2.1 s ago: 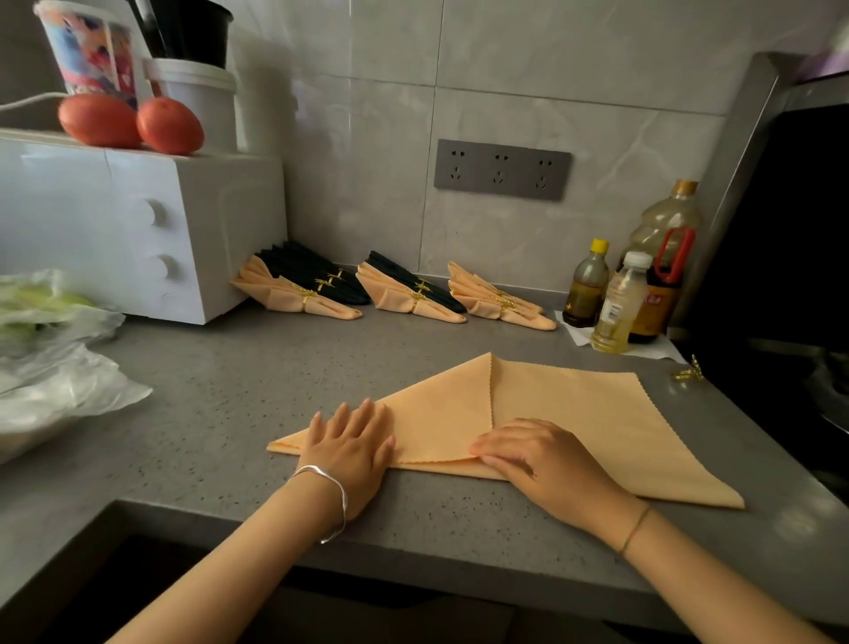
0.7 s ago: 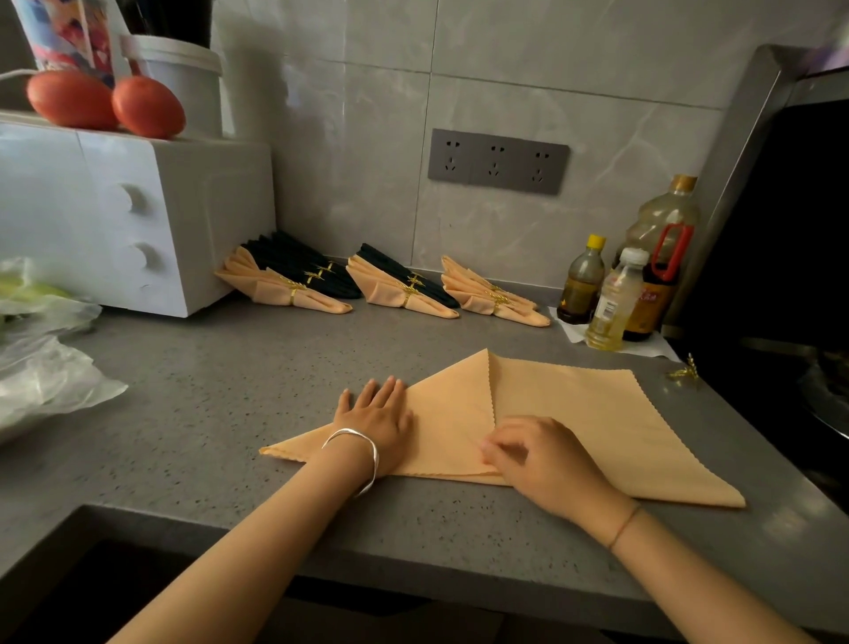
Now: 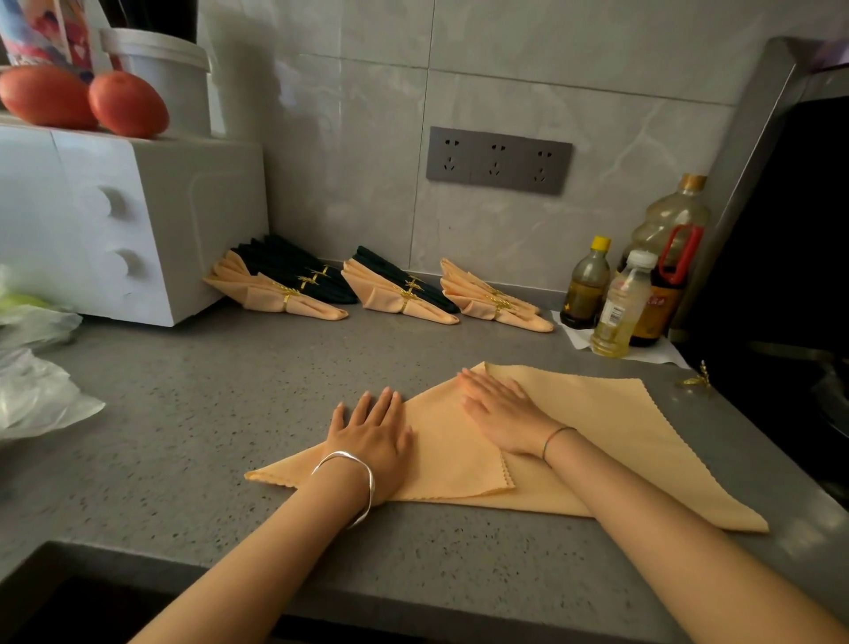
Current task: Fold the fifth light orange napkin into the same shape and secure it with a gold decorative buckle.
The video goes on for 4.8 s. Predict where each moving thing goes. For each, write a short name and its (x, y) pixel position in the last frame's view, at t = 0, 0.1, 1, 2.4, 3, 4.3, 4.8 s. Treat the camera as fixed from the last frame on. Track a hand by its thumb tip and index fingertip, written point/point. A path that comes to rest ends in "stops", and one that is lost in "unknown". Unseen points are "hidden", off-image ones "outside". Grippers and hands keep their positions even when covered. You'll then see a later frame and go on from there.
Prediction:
left hand: (411, 424)/(400, 385) (411, 422)/(401, 384) (495, 429)/(460, 385) (506, 433)/(499, 398) (505, 433)/(498, 398) (531, 561)/(532, 484) (526, 576)/(526, 488)
right hand: (463, 393)/(457, 369) (478, 385)/(472, 363) (589, 408)/(649, 398) (547, 484)/(541, 496) (513, 401)/(507, 376) (588, 533)/(551, 486) (672, 451)/(667, 445)

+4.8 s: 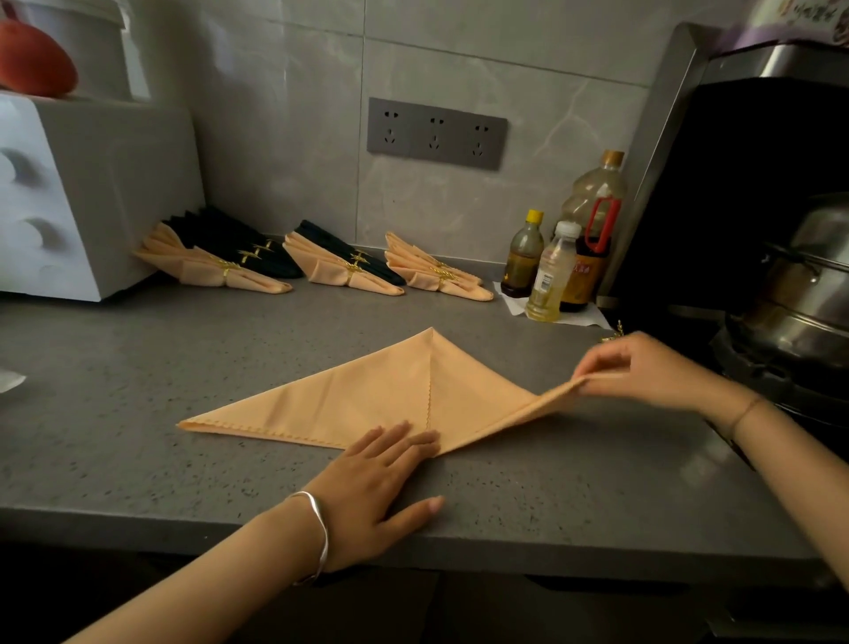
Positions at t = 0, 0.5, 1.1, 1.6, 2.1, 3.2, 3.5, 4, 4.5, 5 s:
light orange cloth napkin: (418, 396) (404, 389) (399, 390) (399, 387) (404, 391) (403, 394) (427, 431) (434, 424) (454, 388) (461, 400)
left hand: (442, 500)/(451, 432) (447, 492)/(451, 419) (455, 480)/(453, 406) (454, 496)/(454, 419) (459, 501)/(456, 419) (418, 447)/(430, 415) (348, 441)/(404, 423) (330, 459)/(371, 438) (393, 378)/(389, 382) (393, 351)/(396, 352)
right hand: (576, 393)/(571, 387) (439, 326)/(447, 309) (436, 341)/(443, 331) (466, 342)/(451, 331) (481, 439)/(457, 404) (442, 453)/(441, 464) (521, 463)/(508, 463) (494, 470)/(499, 470) (494, 417)/(499, 402) (512, 362)/(512, 353)

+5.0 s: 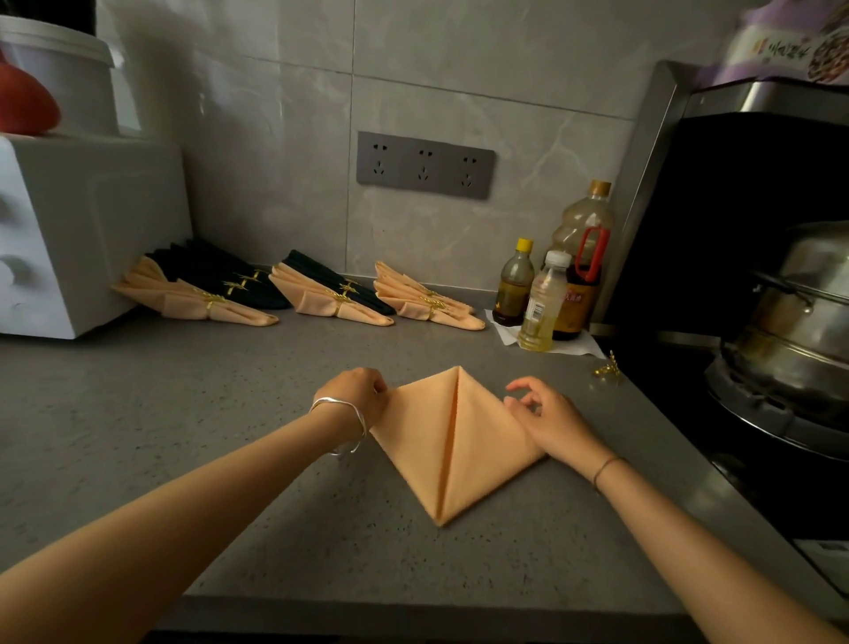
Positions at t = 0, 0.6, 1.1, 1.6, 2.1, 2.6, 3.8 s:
light orange cloth napkin: (451, 438) (449, 446) (432, 445) (443, 446) (447, 445) (441, 428) (447, 469)
left hand: (380, 387)/(384, 388) (427, 455)/(402, 402) (418, 453)/(405, 408) (428, 463)/(429, 422) (427, 462)/(430, 422) (435, 456)/(440, 430) (405, 430)/(391, 400)
right hand: (503, 397)/(503, 388) (489, 400)/(495, 383) (425, 445)/(406, 417) (470, 402)/(469, 379) (492, 505)/(472, 449) (492, 437)/(485, 432) (478, 426)/(490, 404)

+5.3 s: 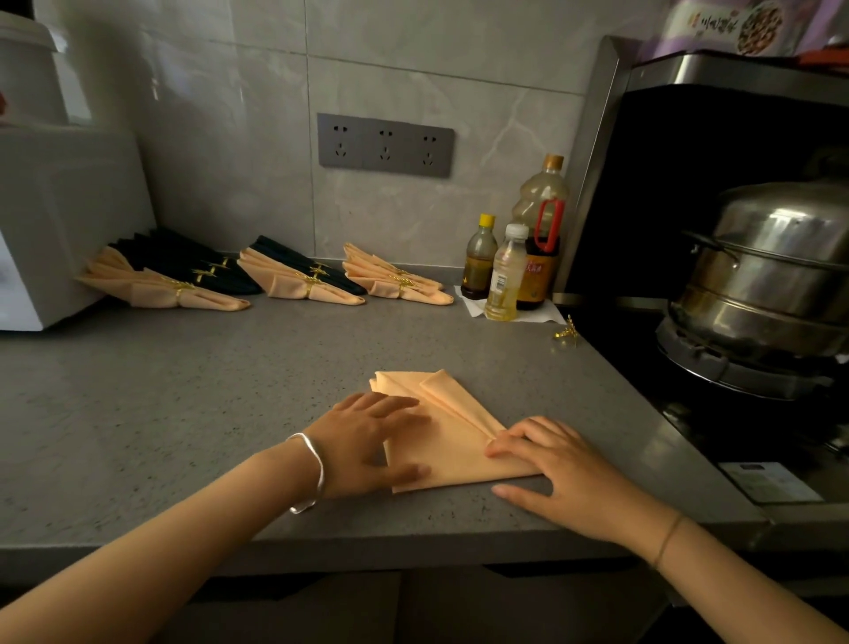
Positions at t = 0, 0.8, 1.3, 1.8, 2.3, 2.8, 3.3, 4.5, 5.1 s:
light orange cloth napkin: (444, 432) (439, 417) (446, 413) (441, 412) (441, 395) (424, 421) (427, 428) (437, 413) (458, 371)
left hand: (431, 468)/(437, 406) (410, 407)/(401, 414) (432, 422)/(445, 388) (425, 416)/(440, 390) (437, 391)/(430, 350) (401, 471)/(421, 395) (414, 473)/(429, 413) (430, 398)/(434, 361) (456, 374)/(465, 350)
right hand: (496, 490)/(477, 451) (478, 439)/(499, 450) (472, 430)/(461, 407) (469, 441)/(443, 390) (479, 401)/(451, 386) (442, 425)/(434, 430) (458, 435)/(442, 416) (454, 420)/(465, 406) (510, 348)/(515, 354)

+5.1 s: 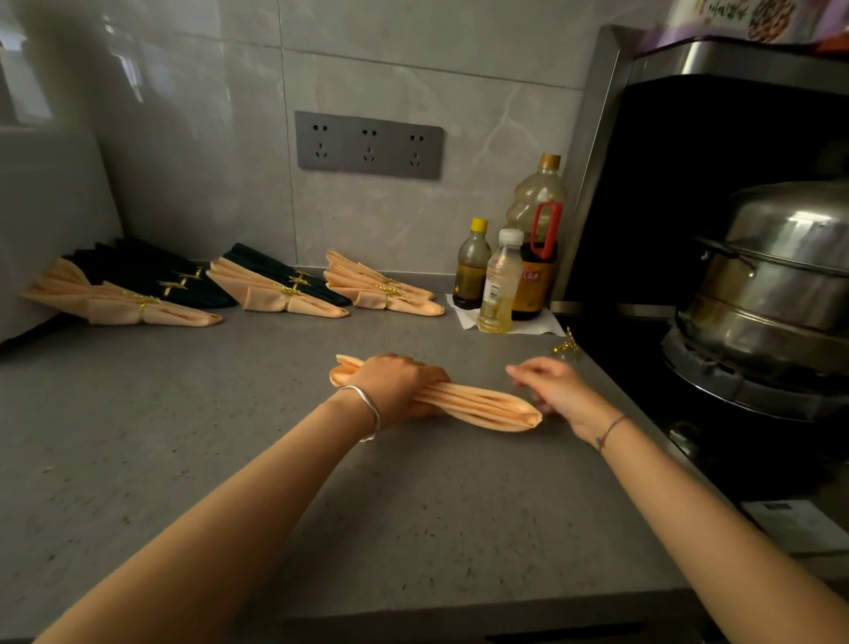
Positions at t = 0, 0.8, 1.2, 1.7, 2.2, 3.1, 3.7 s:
light orange cloth napkin: (444, 396) (420, 371) (408, 366) (413, 371) (384, 384) (385, 374) (383, 369)
gold decorative napkin buckle: (566, 347) (556, 356) (502, 363) (454, 364) (433, 377) (421, 374) (417, 367)
left hand: (442, 400)/(453, 372) (429, 372)/(436, 344) (411, 370)/(417, 341) (424, 370)/(427, 347) (444, 389)/(445, 351) (397, 376)/(407, 348) (386, 361)/(393, 348)
right hand: (503, 368)/(509, 375) (545, 355)/(550, 355) (491, 373)/(490, 366) (455, 393)/(454, 347) (450, 382)/(442, 373) (416, 391)/(413, 351) (405, 384)/(404, 346)

